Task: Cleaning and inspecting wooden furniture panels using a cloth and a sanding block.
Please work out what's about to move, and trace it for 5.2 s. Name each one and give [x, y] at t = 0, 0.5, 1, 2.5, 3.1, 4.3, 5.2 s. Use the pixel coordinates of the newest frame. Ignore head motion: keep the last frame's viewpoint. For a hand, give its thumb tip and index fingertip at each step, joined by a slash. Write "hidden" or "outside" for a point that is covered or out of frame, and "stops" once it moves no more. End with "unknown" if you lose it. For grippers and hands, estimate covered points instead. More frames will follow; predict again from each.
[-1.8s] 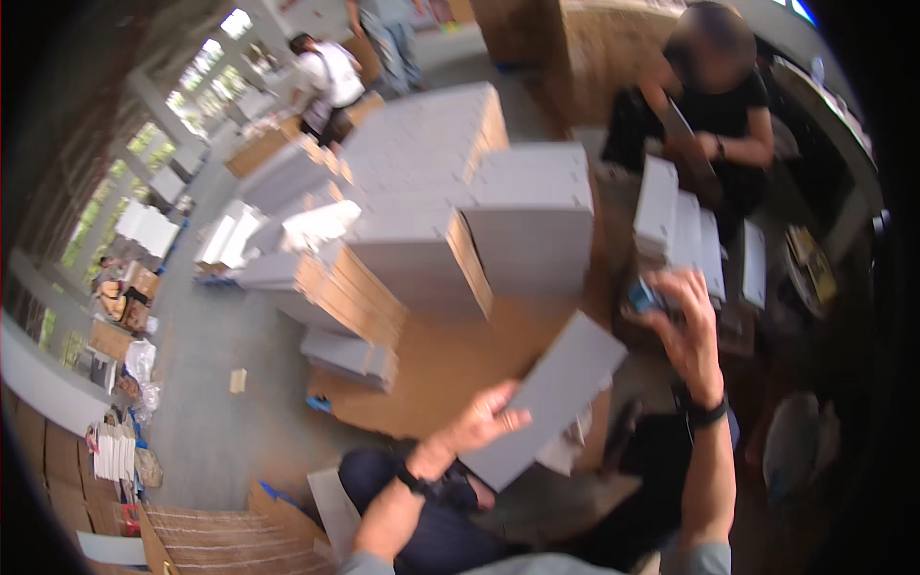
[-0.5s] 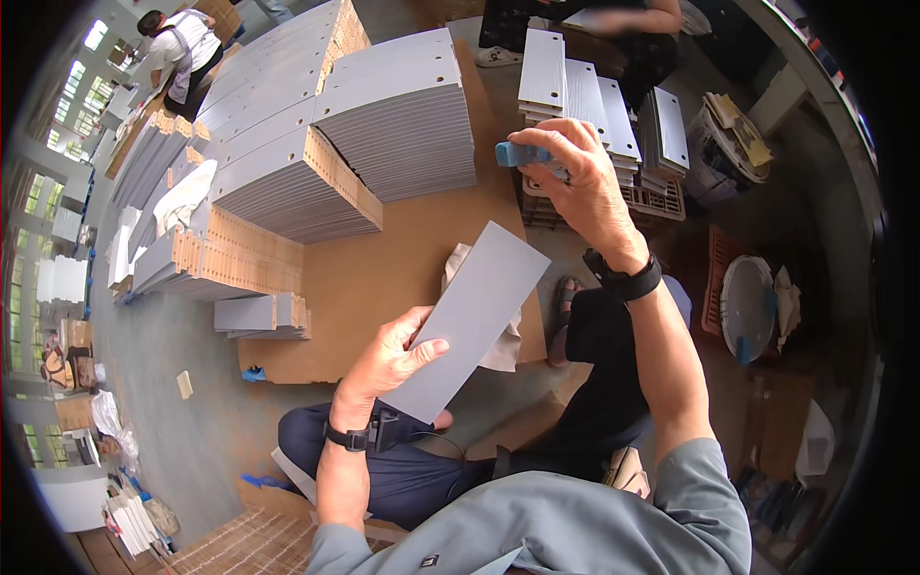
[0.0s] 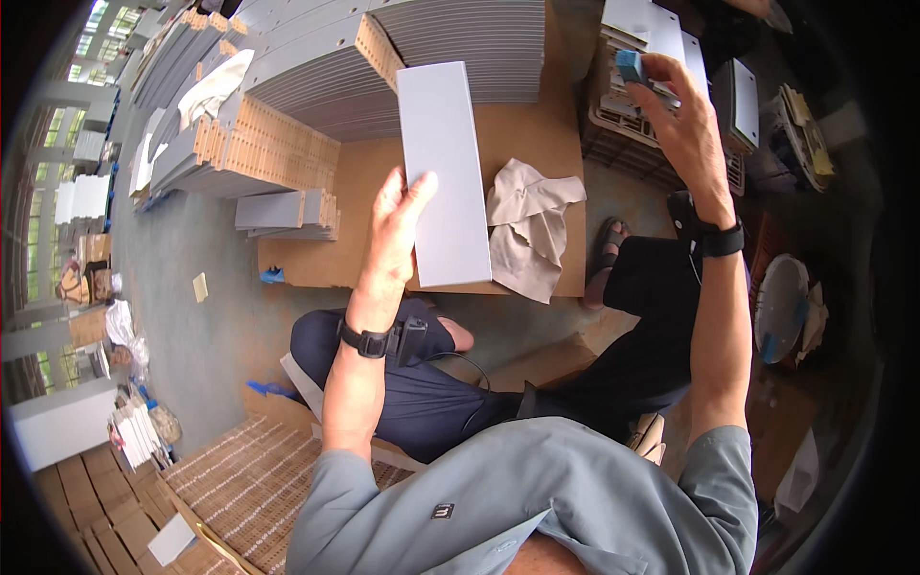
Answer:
blue sanding block: [632, 68] [620, 81] [578, 113] [529, 177] [487, 249] [465, 243] [513, 129]
gray panel with two holes: [444, 172] [394, 172] [312, 192] [314, 198] [335, 206] [302, 211] [386, 242]
left hand: [430, 182]/[438, 166] [392, 177]/[396, 161] [327, 175]/[366, 132] [285, 190]/[381, 135] [283, 188]/[353, 139] [261, 204]/[324, 137] [374, 230]/[379, 225]
right hand: [636, 91]/[641, 67] [629, 104]/[633, 76] [591, 138]/[588, 102] [546, 194]/[534, 159] [507, 264]/[495, 234] [480, 257]/[476, 232] [521, 155]/[528, 127]

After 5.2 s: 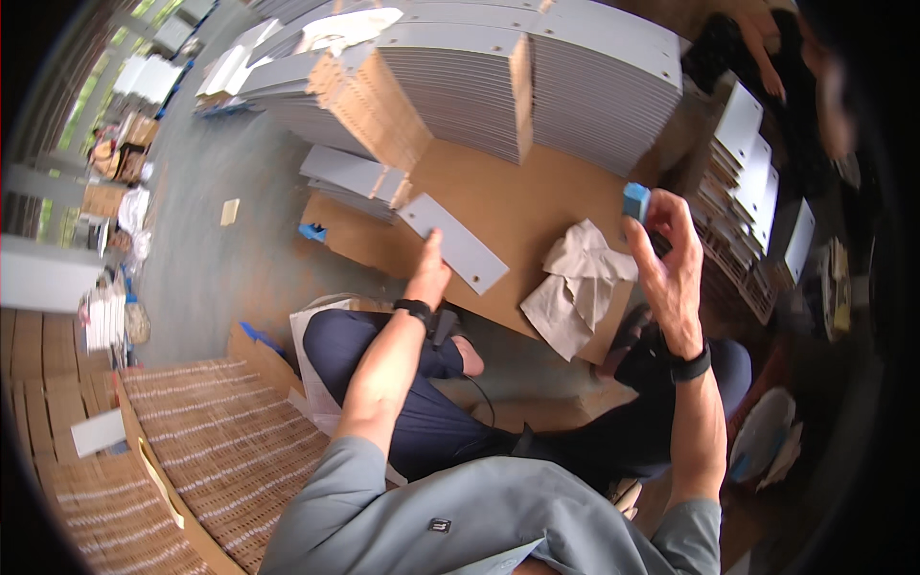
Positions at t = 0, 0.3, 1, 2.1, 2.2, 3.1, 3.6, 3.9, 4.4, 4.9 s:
blue sanding block: [635, 201] [634, 208] [671, 223] hidden hidden hidden hidden hidden hidden hidden
beige cloth: [578, 286] [578, 286] [578, 286] [578, 286] [578, 286] [578, 286] [582, 293] [583, 292] [653, 206] [564, 245]
gray panel with two holes: [453, 243] [472, 245] [489, 244] [514, 247] [480, 235] [467, 235] stops
gray panel with two holes: [346, 171] [346, 171] [346, 171] [346, 171] [346, 171] [346, 171] [333, 157] [311, 159] [201, 273] [724, 443]
left hand: [438, 225]/[443, 223] [467, 237]/[464, 233] [449, 238]/[447, 239] [482, 235]/[482, 223] [475, 226]/[471, 217] [367, 175]/[370, 190] [378, 179]/[371, 192] [353, 177]/[354, 184] [365, 193]/[360, 169] [537, 233]/[551, 196]
right hand: [633, 226]/[648, 205] [638, 224]/[632, 206] [673, 216]/[647, 201] [750, 454]/[751, 453] [760, 422]/[762, 420] [765, 231]/[768, 206] [571, 299]/[596, 262] [600, 280]/[600, 272] [686, 202]/[678, 206] [564, 286]/[553, 249]

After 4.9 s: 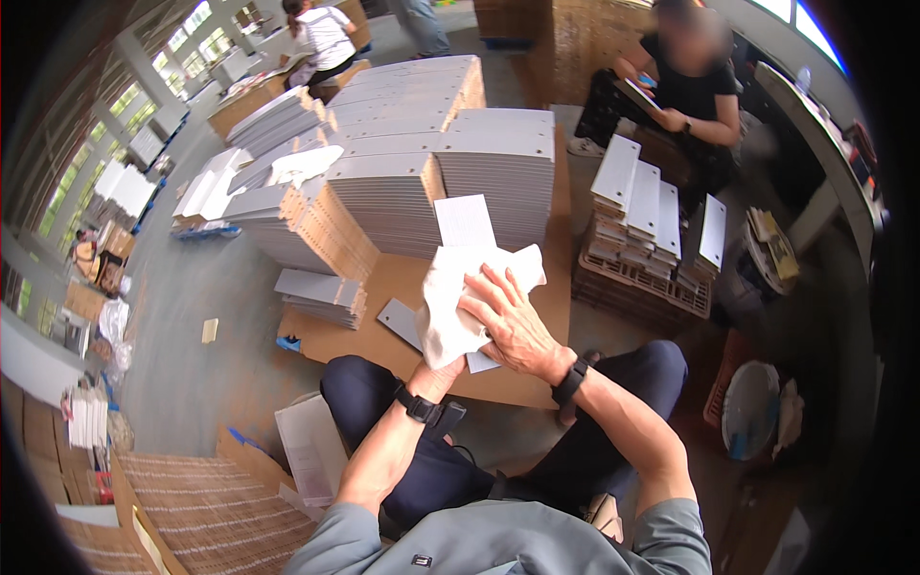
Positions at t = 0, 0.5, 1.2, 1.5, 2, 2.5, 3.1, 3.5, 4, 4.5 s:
beige cloth: [463, 295] [541, 245] [594, 219] [499, 269] [560, 254] [561, 240] [484, 266] [526, 417] [443, 342] [535, 270]
gray panel with two holes: [470, 280] [536, 320] [517, 298] [517, 315] [521, 297] [512, 300] [498, 306] [447, 279] [464, 276] [524, 308]
left hand: [449, 297]/[458, 271] [478, 317]/[523, 324] [459, 308]/[507, 312] [462, 321]/[502, 328] [453, 321]/[506, 326] [446, 318]/[496, 318] [437, 301]/[482, 299] [408, 277]/[437, 272] [440, 298]/[462, 281] [478, 319]/[522, 343]
right hand: [483, 334]/[463, 305] [563, 232]/[556, 216] [612, 234]/[614, 201] [497, 302]/[482, 265] [566, 229]/[558, 218] [568, 218]/[564, 203] [501, 295]/[485, 271] [526, 401]/[498, 402] [470, 369]/[443, 346] [532, 254]/[531, 223]

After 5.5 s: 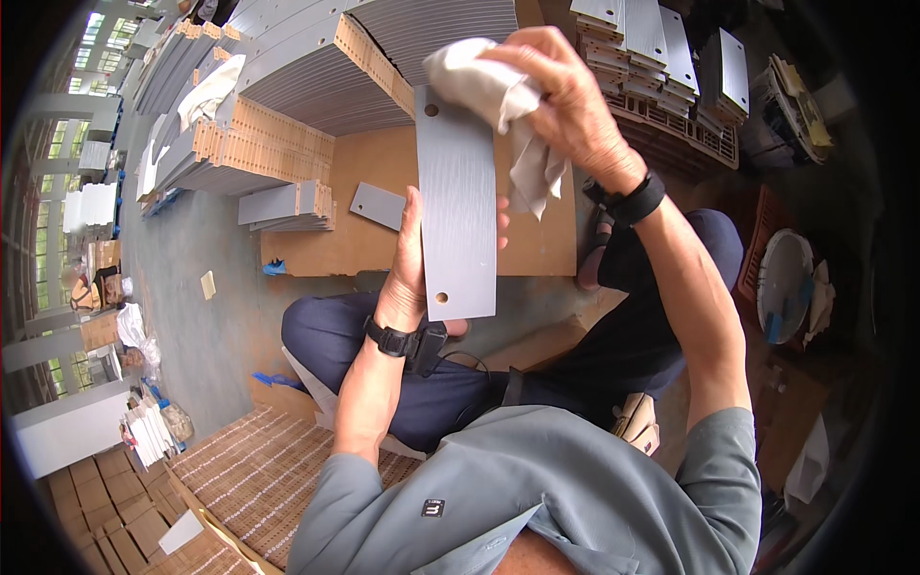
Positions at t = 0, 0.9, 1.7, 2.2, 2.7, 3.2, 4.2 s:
beige cloth: [500, 103] [517, 154] [510, 68] [455, 253] [521, 273] [523, 273] [495, 190]
gray panel with two holes: [459, 201] [310, 176] [306, 151] [331, 199] [382, 220] stops
gray panel with two holes: [276, 203] [276, 203] [276, 203] [276, 203] [276, 203] [276, 203] [436, 159]
left hand: [400, 185]/[481, 181] [334, 171]/[410, 139] [353, 176]/[434, 151] [377, 177]/[435, 158] [395, 214]/[395, 217] [319, 217]/[329, 230] [445, 233]/[445, 229]
right hand: [505, 97]/[486, 62] [539, 159]/[498, 136] [543, 83]/[513, 33] [490, 261]/[462, 264] [536, 271]/[512, 275] [529, 269]/[512, 271] [482, 167]/[478, 139]

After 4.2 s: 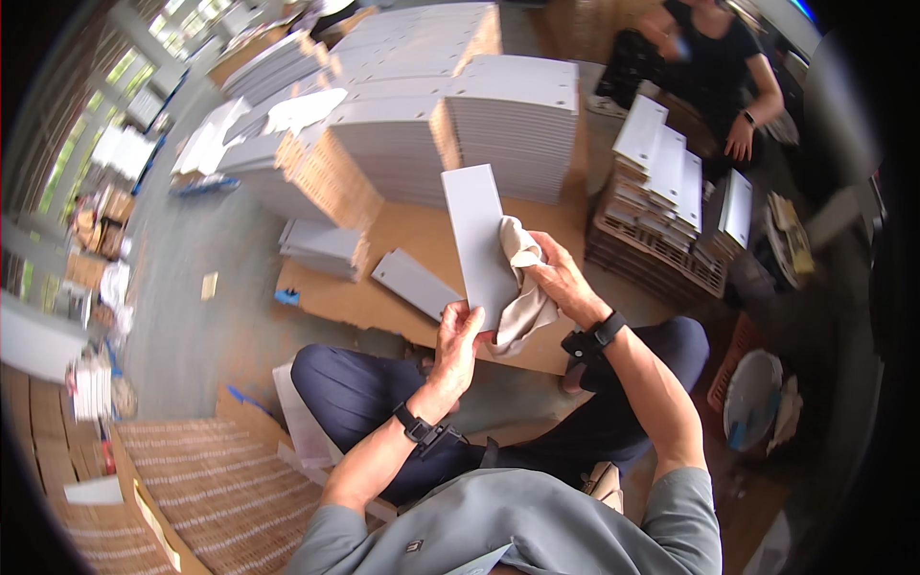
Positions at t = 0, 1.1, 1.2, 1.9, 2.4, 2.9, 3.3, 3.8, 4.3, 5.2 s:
beige cloth: [523, 285] [574, 295] [554, 300] [668, 239] [531, 275] [573, 281] [561, 382] [577, 276] [552, 272] [629, 231]
gray panel with two holes: [480, 247] [561, 278] [569, 284] [573, 308] [547, 282] [509, 244] [496, 235] [507, 247] [554, 287] [562, 290]
left hand: [473, 310]/[472, 307] [532, 255]/[563, 259] [539, 263]/[567, 266] [526, 282]/[573, 303] [503, 254]/[553, 271] [460, 218]/[519, 219] [446, 214]/[503, 211] [463, 232]/[495, 232] [513, 273]/[553, 270] [501, 277]/[549, 291]
right hand: [520, 263]/[519, 240] [576, 320]/[576, 266] [569, 322]/[563, 270] [672, 225]/[691, 192] [556, 306]/[533, 271] [588, 315]/[565, 286] [556, 370]/[532, 365] [588, 303]/[573, 263] [557, 247]/[564, 194] [649, 224]/[655, 187]

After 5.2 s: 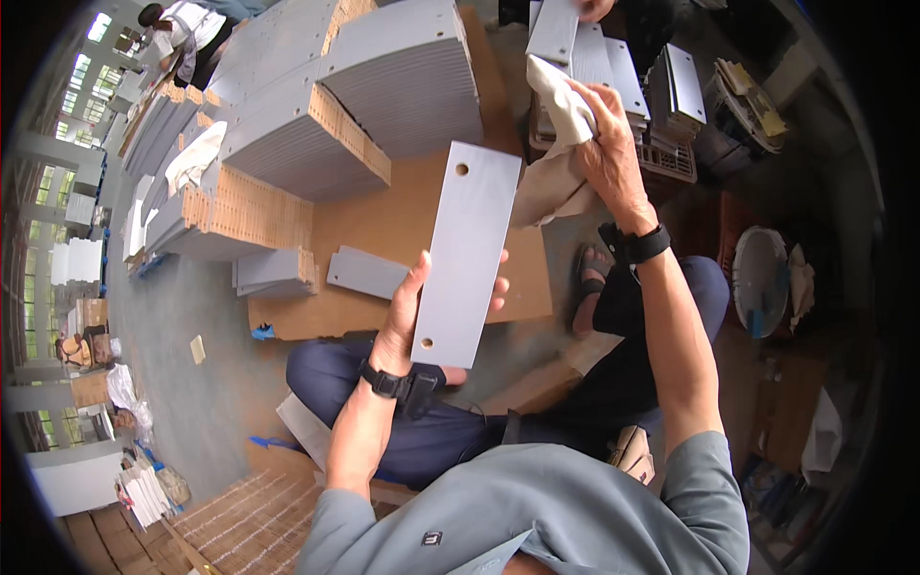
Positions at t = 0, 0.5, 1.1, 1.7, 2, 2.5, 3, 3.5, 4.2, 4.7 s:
beige cloth: [555, 141] [444, 290] [495, 346] [507, 326] [507, 320] [497, 268] [529, 264] [573, 271] [522, 248] [573, 165]
gray panel with two holes: [466, 254] [437, 245] [422, 252] [360, 275] [369, 270] stops
gray panel with two holes: [267, 269] [267, 269] [267, 269] [267, 269] [267, 269] [278, 278] [470, 201] [534, 190] [521, 235] [552, 257]
left hand: [417, 251]/[486, 240] [406, 227]/[460, 220] [421, 235]/[449, 229] [366, 278]/[370, 289] [303, 266]/[319, 273] [313, 288]/[323, 287] [486, 285]/[484, 280] [490, 239]/[504, 219] [492, 197]/[528, 196] [482, 203]/[519, 207]
right hand: [576, 125]/[567, 81] [478, 296]/[438, 289] [510, 330]/[463, 342] [516, 321]/[484, 323] [519, 317]/[487, 317] [509, 258]/[468, 248] [522, 226]/[503, 207] [570, 229]/[548, 204] [546, 257]/[519, 211] [585, 147]/[584, 116]

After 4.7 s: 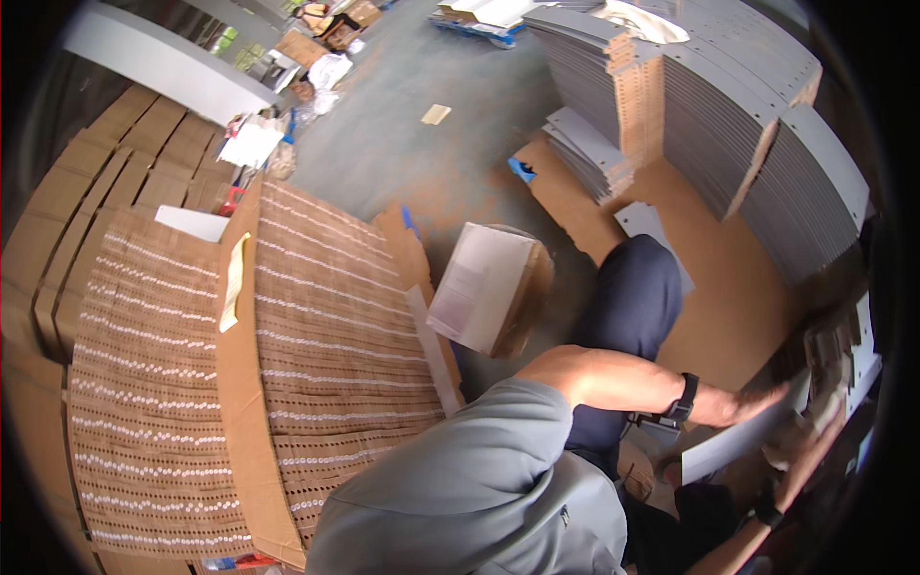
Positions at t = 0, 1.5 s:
beige cloth: [808, 410] [783, 434]
gray panel with two holes: [747, 431] [757, 394]
right hand: [823, 413]/[839, 400] [805, 430]/[818, 412]

